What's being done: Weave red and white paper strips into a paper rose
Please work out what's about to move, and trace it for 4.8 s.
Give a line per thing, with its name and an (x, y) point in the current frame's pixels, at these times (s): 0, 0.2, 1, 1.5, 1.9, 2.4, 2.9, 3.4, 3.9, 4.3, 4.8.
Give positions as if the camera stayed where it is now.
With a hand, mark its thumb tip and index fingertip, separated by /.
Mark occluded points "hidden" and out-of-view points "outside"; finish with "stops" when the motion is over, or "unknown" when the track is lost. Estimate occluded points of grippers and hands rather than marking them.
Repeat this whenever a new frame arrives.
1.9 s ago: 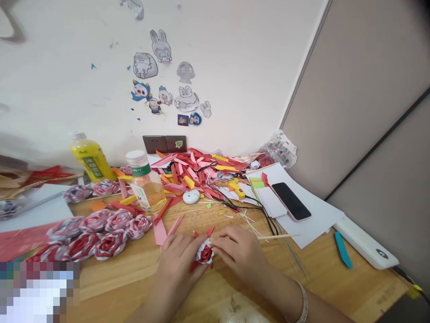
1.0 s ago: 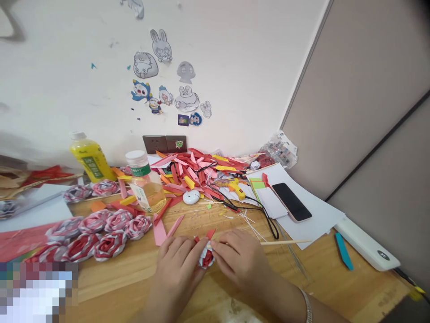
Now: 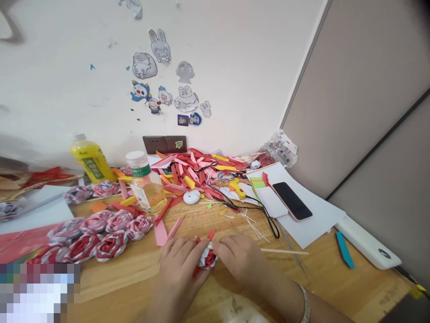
red and white paper rose: (208, 257) (208, 258) (209, 259) (209, 259) (209, 259) (209, 259) (208, 257) (210, 258) (207, 242) (208, 249) (209, 255)
thin wooden stick: (265, 249) (264, 250) (266, 251) (264, 242) (263, 243) (264, 243) (263, 241) (267, 240) (266, 242) (267, 250) (265, 247)
left hand: (208, 254)/(210, 246) (208, 254)/(210, 243) (209, 256)/(211, 244) (209, 255)/(211, 244) (208, 255)/(211, 243) (209, 255)/(211, 244) (208, 254)/(210, 242) (208, 261)/(208, 234) (206, 251)/(206, 231) (208, 255)/(209, 236) (208, 260)/(212, 243)
right hand: (218, 253)/(212, 252) (216, 250)/(216, 254) (214, 247)/(215, 249) (216, 249)/(214, 254) (218, 250)/(214, 253) (218, 247)/(216, 252) (223, 254)/(212, 249) (221, 242)/(214, 237) (224, 238)/(218, 243) (227, 237)/(219, 231) (215, 245)/(214, 251)

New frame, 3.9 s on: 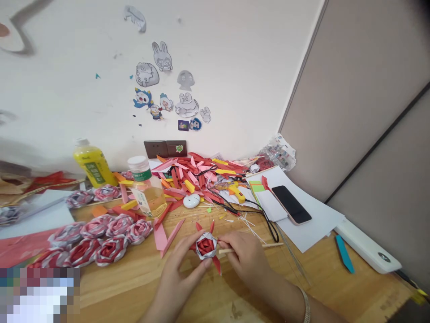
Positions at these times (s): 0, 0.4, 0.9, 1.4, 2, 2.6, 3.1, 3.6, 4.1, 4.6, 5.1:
red and white paper rose: (206, 246) (207, 253) stops
thin wooden stick: (265, 246) (266, 253) (264, 251) (264, 250) (267, 256) (269, 261) (269, 263) (267, 256) stops
left hand: (205, 255)/(205, 235) (208, 259)/(209, 240) (208, 264)/(211, 247) (209, 263)/(213, 246) (209, 265)/(212, 247) (211, 265)/(212, 248) (211, 265)/(211, 245) (210, 264)/(211, 244) (210, 265)/(213, 245) (206, 262)/(212, 244) (205, 261)/(212, 244)
right hand: (223, 242)/(218, 247) (227, 241)/(218, 235) (215, 249)/(214, 255) (218, 250)/(215, 255) (219, 256)/(214, 253) (218, 254)/(215, 254) (220, 252)/(215, 253) (218, 248)/(214, 250) (219, 249)/(215, 248) stops

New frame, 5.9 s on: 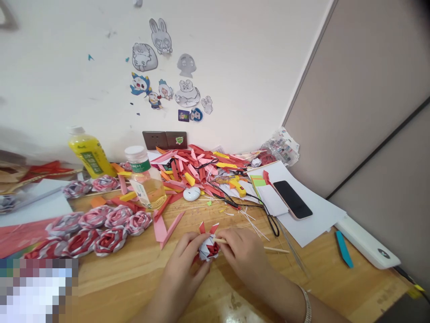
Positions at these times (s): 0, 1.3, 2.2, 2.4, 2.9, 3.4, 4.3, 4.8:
red and white paper rose: (209, 249) (208, 238) (209, 249) stops
thin wooden stick: (267, 249) (267, 240) (263, 237) (264, 235) (265, 239) (266, 244) (264, 242) (265, 246)
left hand: (205, 254)/(212, 237) (208, 246)/(190, 216) (212, 260)/(213, 231) (210, 260)/(212, 230) (211, 262)/(214, 234) (210, 260)/(214, 234) (209, 261)/(212, 235) (207, 261)/(210, 232)
right hand: (219, 238)/(216, 240) (225, 231)/(220, 231) (220, 242)/(214, 244) (219, 240)/(215, 243) (219, 241)/(217, 248) (218, 244)/(215, 243) (215, 245)/(213, 244) (219, 243)/(217, 249)

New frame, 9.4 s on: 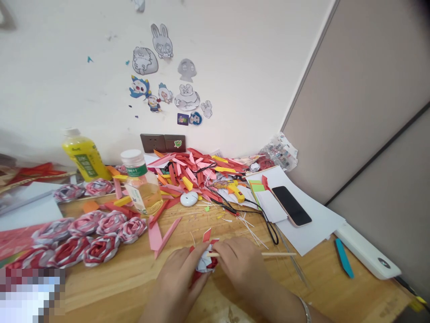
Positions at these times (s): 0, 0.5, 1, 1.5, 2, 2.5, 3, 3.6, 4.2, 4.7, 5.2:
red and white paper rose: (206, 259) (206, 259) (206, 259) (205, 258) (204, 255) (204, 252) (203, 244) (207, 261) (208, 268) stops
thin wooden stick: (265, 254) (265, 256) (265, 254) (264, 251) (263, 251) (267, 252) (264, 253) (263, 240) (260, 236) (262, 244) (261, 242)
left hand: (207, 267)/(208, 244) (208, 266)/(209, 244) (207, 268)/(208, 244) (206, 264)/(208, 243) (204, 264)/(207, 243) (202, 261)/(191, 225) (206, 257)/(206, 236) (202, 266)/(211, 244) (203, 268)/(214, 252) (203, 269)/(215, 252) (205, 270)/(216, 257)
right hand: (219, 251)/(214, 254) (216, 251)/(216, 255) (218, 251)/(214, 253) (218, 252)/(212, 250) (218, 257)/(209, 248) (223, 240)/(217, 244) (221, 245)/(217, 249) (218, 246)/(212, 249) (215, 258)/(217, 262) (214, 263)/(214, 264) (212, 259)/(218, 264)

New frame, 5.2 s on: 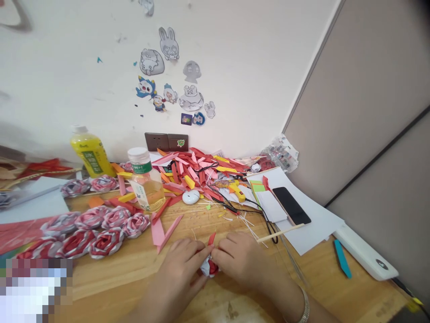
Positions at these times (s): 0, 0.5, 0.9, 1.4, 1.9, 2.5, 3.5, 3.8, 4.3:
red and white paper rose: (210, 266) (210, 267) (211, 266) (211, 268) (213, 269) (213, 268) (210, 263) (210, 262) (207, 252)
left hand: (206, 265)/(217, 253) (207, 272)/(220, 255) (206, 271)/(219, 254) (207, 266)/(219, 252) (211, 268)/(220, 253) (209, 266)/(218, 255) (206, 261)/(214, 247) (207, 261)/(214, 246) (203, 260)/(210, 240)
right hand: (213, 255)/(219, 260) (214, 260)/(217, 261) (216, 259)/(216, 259) (213, 265)/(214, 263) (215, 260)/(216, 264) (216, 258)/(217, 260) (216, 256)/(216, 260) (216, 257)/(215, 259) (220, 246)/(215, 230)

